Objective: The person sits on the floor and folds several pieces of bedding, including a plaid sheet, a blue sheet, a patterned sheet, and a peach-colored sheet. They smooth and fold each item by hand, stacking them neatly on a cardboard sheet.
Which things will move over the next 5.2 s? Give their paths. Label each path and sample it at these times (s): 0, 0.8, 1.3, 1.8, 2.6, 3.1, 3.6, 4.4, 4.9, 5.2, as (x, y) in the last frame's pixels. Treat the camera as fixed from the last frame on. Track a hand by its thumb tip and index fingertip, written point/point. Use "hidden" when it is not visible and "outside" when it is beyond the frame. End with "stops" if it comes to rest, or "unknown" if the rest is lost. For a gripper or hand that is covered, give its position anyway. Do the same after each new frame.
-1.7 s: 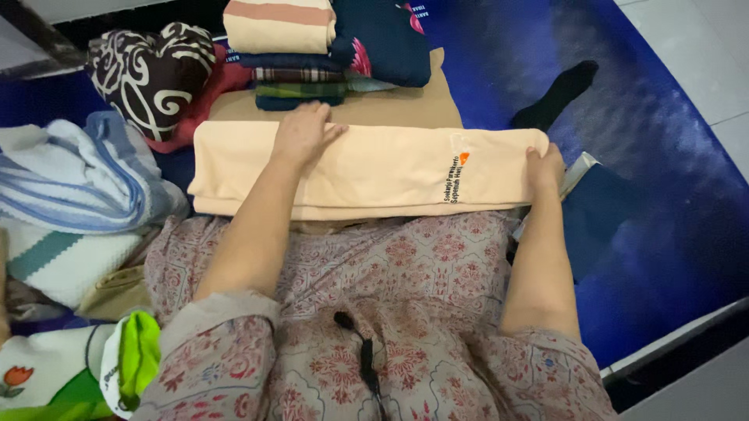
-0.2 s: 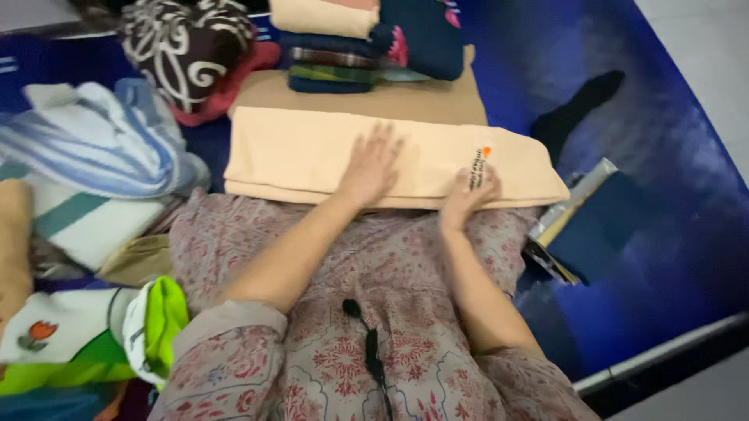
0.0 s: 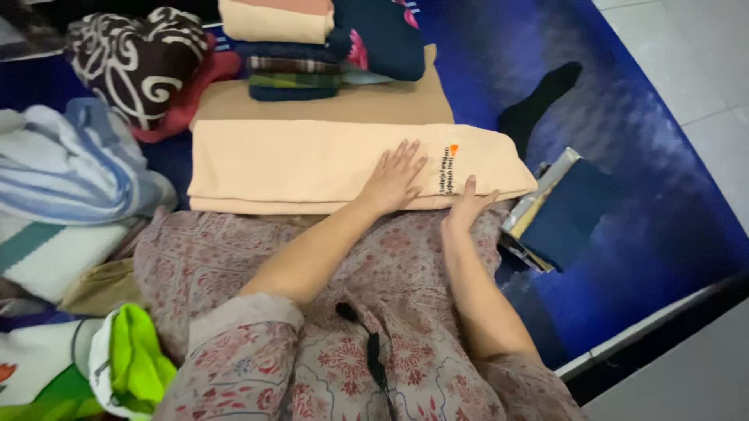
peach towel with Sweet Dream lettering: (357, 166) (367, 175) (326, 177) (318, 172) (321, 177) (319, 180) (320, 178) (328, 145) (316, 161) (318, 163)
left hand: (419, 191)/(425, 156) (451, 190)/(446, 162) (311, 120)/(344, 128) (341, 147)/(326, 135) (341, 156)/(334, 155) (378, 179)/(369, 147) (367, 163)/(344, 136) (297, 109)/(309, 117) (303, 151)/(285, 117) (304, 154)/(280, 121)
right hand: (472, 179)/(496, 185) (490, 179)/(488, 172) (386, 207)/(366, 179) (416, 137)/(420, 121) (425, 116)/(428, 116) (393, 161)/(400, 138) (419, 177)/(424, 168) (328, 184)/(329, 153) (319, 180)/(316, 147) (325, 145)/(334, 117)

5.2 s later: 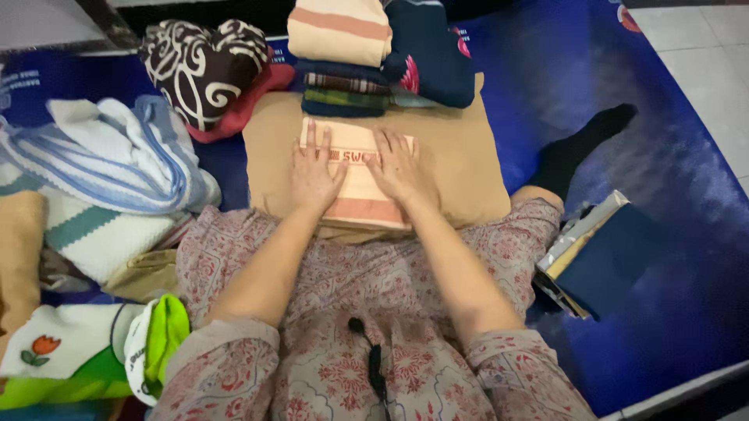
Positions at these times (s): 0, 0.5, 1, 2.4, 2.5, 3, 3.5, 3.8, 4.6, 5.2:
peach towel with Sweet Dream lettering: (357, 173) (354, 177) (357, 180) (375, 222) (381, 227) (458, 200) (673, 256) (637, 261) (594, 250) (594, 250)
left hand: (344, 163)/(325, 130) (341, 165)/(323, 130) (342, 168)/(324, 134) (357, 194)/(344, 152) (362, 197)/(342, 156) (395, 200)/(420, 200) (620, 250)/(618, 195) (596, 256)/(600, 220) (528, 239)/(537, 212) (256, 215)/(247, 188)
right hand: (366, 157)/(377, 130) (372, 132)/(381, 137) (361, 143)/(371, 129) (392, 227)/(389, 201) (401, 235)/(403, 208) (495, 237)/(497, 217) (687, 297)/(689, 283) (658, 284)/(658, 280) (538, 238)/(573, 220) (263, 215)/(247, 188)

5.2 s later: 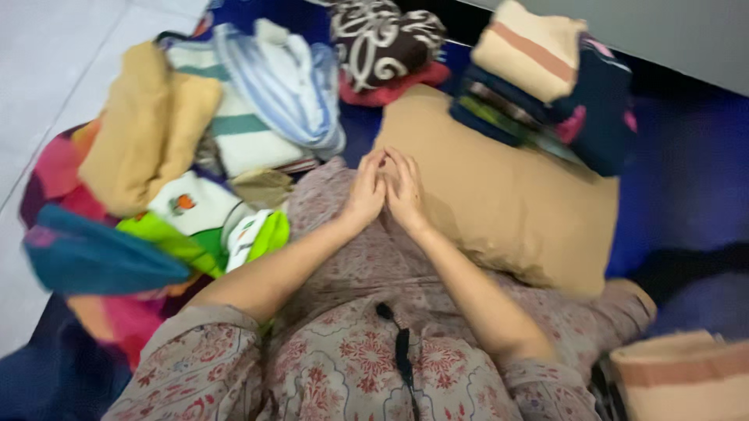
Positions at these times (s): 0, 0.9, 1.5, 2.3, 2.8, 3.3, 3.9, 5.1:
white towel with blue stripes: (284, 88) (287, 93) (315, 113) (513, 147) (493, 180) (501, 190) (505, 182) (479, 196)
left hand: (379, 177)/(383, 151) (308, 126)/(270, 123) (337, 136)/(331, 118) (460, 200)/(477, 166) (450, 165)/(456, 169) (431, 169)/(419, 154) (439, 157)/(417, 141) (466, 172)/(503, 131)
right hand: (387, 179)/(388, 150) (322, 143)/(316, 130) (354, 145)/(359, 130) (527, 188)/(537, 167) (526, 204)/(547, 199) (600, 250)/(604, 244) (639, 232)/(662, 236) (581, 222)/(584, 194)

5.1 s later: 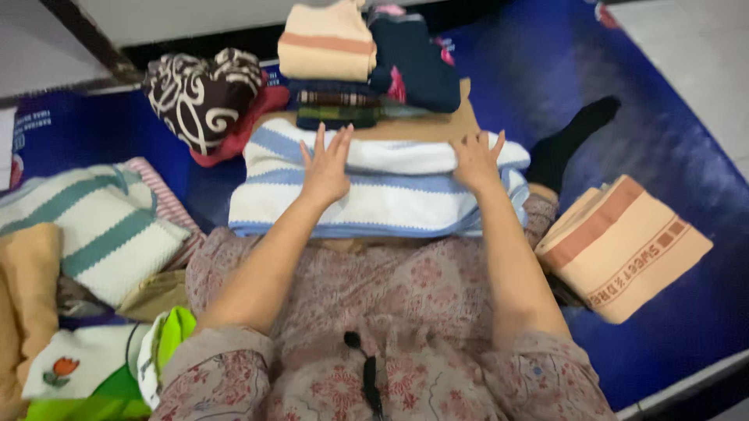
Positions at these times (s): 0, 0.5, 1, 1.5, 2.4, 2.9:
white towel with blue stripes: (380, 185) (383, 164) (380, 167) (382, 165) (385, 178) (390, 186)
left hand: (342, 176)/(349, 125) (330, 107)/(334, 82) (356, 213)/(357, 173) (309, 215)/(344, 189) (293, 197)/(311, 190) (291, 215)/(305, 213)
right hand: (462, 167)/(452, 143) (480, 122)/(489, 98) (456, 178)/(477, 155) (470, 220)/(443, 192) (524, 217)/(513, 202) (545, 239)/(526, 227)

